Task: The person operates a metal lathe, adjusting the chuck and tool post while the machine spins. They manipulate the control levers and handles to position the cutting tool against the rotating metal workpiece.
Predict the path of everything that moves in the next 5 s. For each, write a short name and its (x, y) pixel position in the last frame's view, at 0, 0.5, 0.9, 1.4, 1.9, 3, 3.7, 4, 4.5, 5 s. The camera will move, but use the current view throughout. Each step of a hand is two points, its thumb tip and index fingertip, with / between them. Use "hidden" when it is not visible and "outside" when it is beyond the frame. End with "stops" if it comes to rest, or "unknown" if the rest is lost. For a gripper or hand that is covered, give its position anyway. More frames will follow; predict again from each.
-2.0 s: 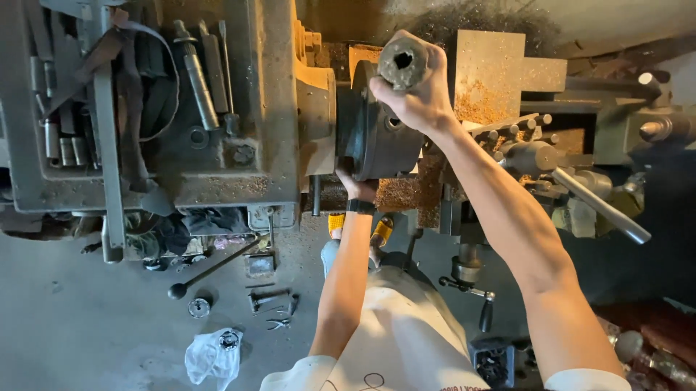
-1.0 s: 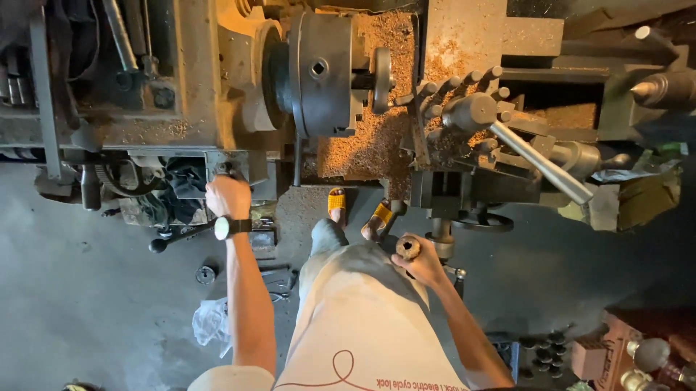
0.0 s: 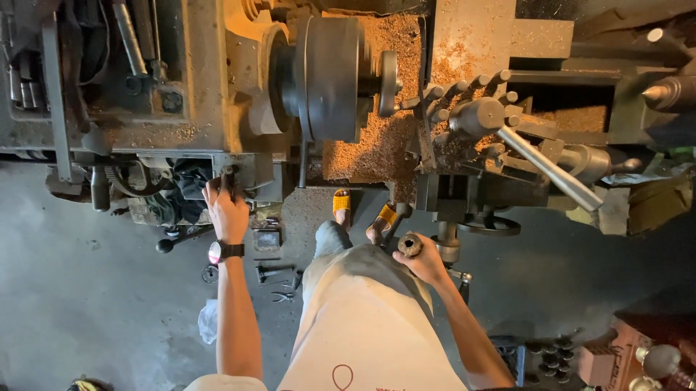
rusty metal pipe: (410, 247) (408, 247) (413, 248) (412, 251) (410, 253) (459, 292) (533, 221) (521, 195) (532, 192) (532, 192)
small black switch lever: (228, 182) (228, 184) (234, 180) (230, 183) (232, 184) (250, 182) stops
black carriage handwheel: (488, 225) (488, 225) (488, 225) (488, 225) (488, 225) (488, 225) (488, 225) (488, 225) (488, 225) (503, 226)
left hand: (238, 189)/(230, 176) (237, 189)/(229, 182) (242, 178)/(248, 193) (240, 177)/(235, 193) (245, 178)/(236, 188) (315, 276)/(313, 283) (358, 326)/(360, 332) (393, 320)/(392, 321) (494, 282)/(491, 274) (514, 222)/(514, 241)
right hand: (397, 254)/(406, 253) (396, 256)/(404, 253) (400, 256)/(407, 254) (400, 257)/(406, 256) (399, 261)/(405, 257) (468, 276)/(455, 290) (530, 235)/(535, 218) (520, 208)/(519, 186) (546, 237)/(544, 232) (530, 236)/(518, 219)

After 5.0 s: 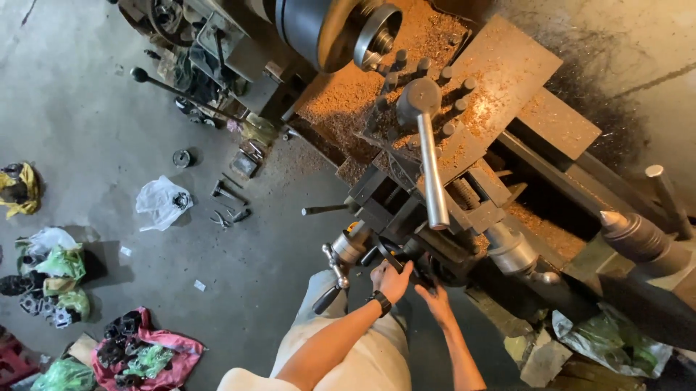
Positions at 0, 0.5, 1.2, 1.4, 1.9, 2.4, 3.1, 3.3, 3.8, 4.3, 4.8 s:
left hand: (410, 261)/(399, 278) (398, 254)/(393, 261) (402, 259)/(391, 262) (398, 260)/(394, 262) (345, 269)/(332, 234) (340, 275)/(334, 247) (380, 262)/(376, 251) (411, 276)/(404, 279) (405, 254)/(391, 260) (387, 244)/(371, 248) (404, 258)/(390, 260)
right hand: (417, 285)/(424, 270) (420, 285)/(421, 272) (406, 276)/(413, 285) (412, 270)/(426, 276) (405, 280)/(419, 274) (429, 266)/(423, 261) (407, 275)/(421, 276) (401, 273)/(416, 278) (401, 275)/(412, 282) (410, 280)/(418, 286) (398, 277)/(411, 280)

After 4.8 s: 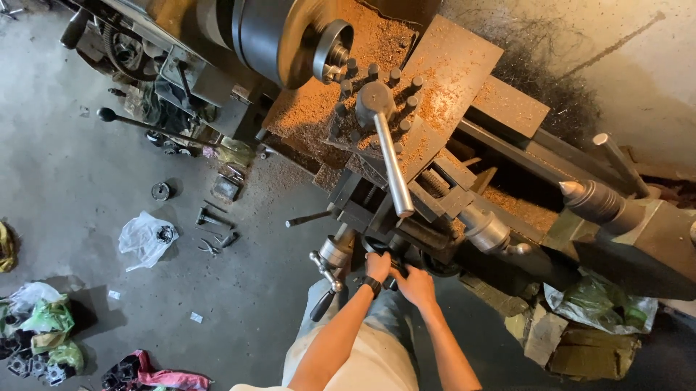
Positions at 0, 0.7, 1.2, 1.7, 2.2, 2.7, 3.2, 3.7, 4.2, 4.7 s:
black carriage handwheel: (388, 257) (388, 258) (391, 258) (388, 257) (386, 258) (380, 256) (376, 254) (373, 252) (381, 254) (387, 257)
left hand: (390, 253)/(378, 258) (394, 258)/(364, 246) (375, 243)/(365, 244) (384, 254)/(361, 243) (375, 244)/(365, 241) (329, 262)/(318, 243) (326, 272)/(314, 249) (326, 280)/(314, 248) (327, 282)/(313, 250) (358, 269)/(353, 249)
right hand: (387, 271)/(401, 273) (390, 270)/(401, 278) (401, 276)/(412, 272) (384, 269)/(400, 273) (392, 271)/(401, 282) (379, 265)/(392, 275) (371, 262)/(389, 273) (363, 258)/(386, 269) (408, 264)/(417, 272) (413, 271)/(420, 272)

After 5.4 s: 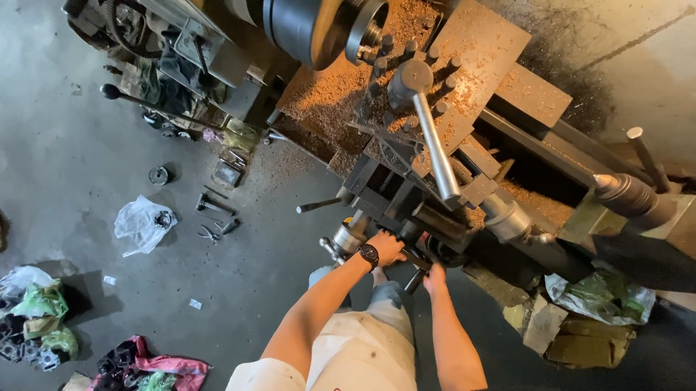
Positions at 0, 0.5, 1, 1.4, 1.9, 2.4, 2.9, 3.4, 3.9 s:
left hand: (404, 259)/(397, 248) (414, 263)/(404, 253) (406, 262)/(401, 251) (407, 261)/(401, 252) (416, 266)/(410, 259) (406, 262)/(399, 248) (408, 262)/(397, 249) (417, 265)/(407, 254) (408, 262)/(401, 248)

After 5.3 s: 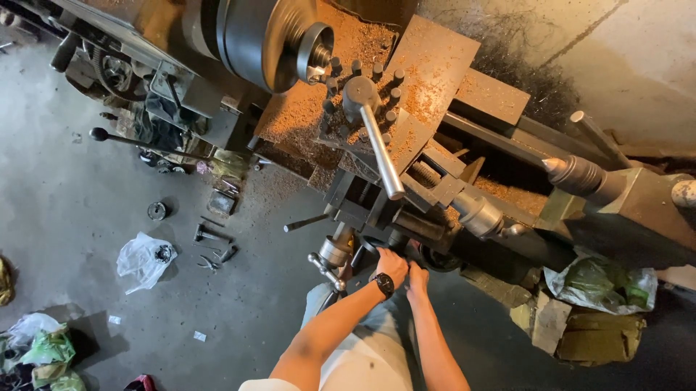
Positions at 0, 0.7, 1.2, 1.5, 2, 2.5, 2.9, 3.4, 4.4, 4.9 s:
left hand: (406, 270)/(396, 261) (408, 270)/(403, 266) (333, 263)/(313, 236) (329, 278)/(312, 248) (336, 269)/(305, 261) (371, 260)/(367, 256) (400, 256)/(394, 267) (393, 250)/(381, 257) (399, 254)/(379, 261) (392, 253)/(381, 252)
right hand: (410, 257)/(412, 268) (415, 261)/(414, 265) (415, 261)/(414, 261) (418, 259)/(413, 257) (409, 270)/(422, 263) (400, 264)/(410, 262) (392, 263)/(405, 271) (386, 261)/(403, 270) (389, 262)/(402, 272) (402, 267)/(413, 265)

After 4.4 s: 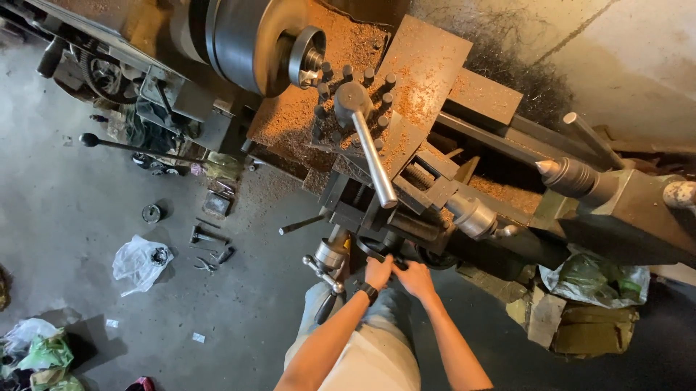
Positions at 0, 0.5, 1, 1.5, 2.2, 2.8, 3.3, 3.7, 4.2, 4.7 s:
left hand: (393, 256)/(373, 263) (386, 255)/(375, 255) (376, 245)/(366, 251) (390, 254)/(377, 260) (381, 256)/(374, 256) (389, 251)/(378, 257) (366, 242)/(365, 250) (378, 259)/(367, 257) (321, 264)/(322, 259) (318, 271)/(306, 254)
right hand: (383, 264)/(396, 274) (395, 270)/(407, 267) (391, 268)/(402, 270) (381, 265)/(397, 272) (390, 269)/(399, 272) (381, 262)/(394, 269) (390, 268)/(400, 271) (383, 266)/(397, 273) (371, 263)/(390, 269) (364, 258)/(386, 269)

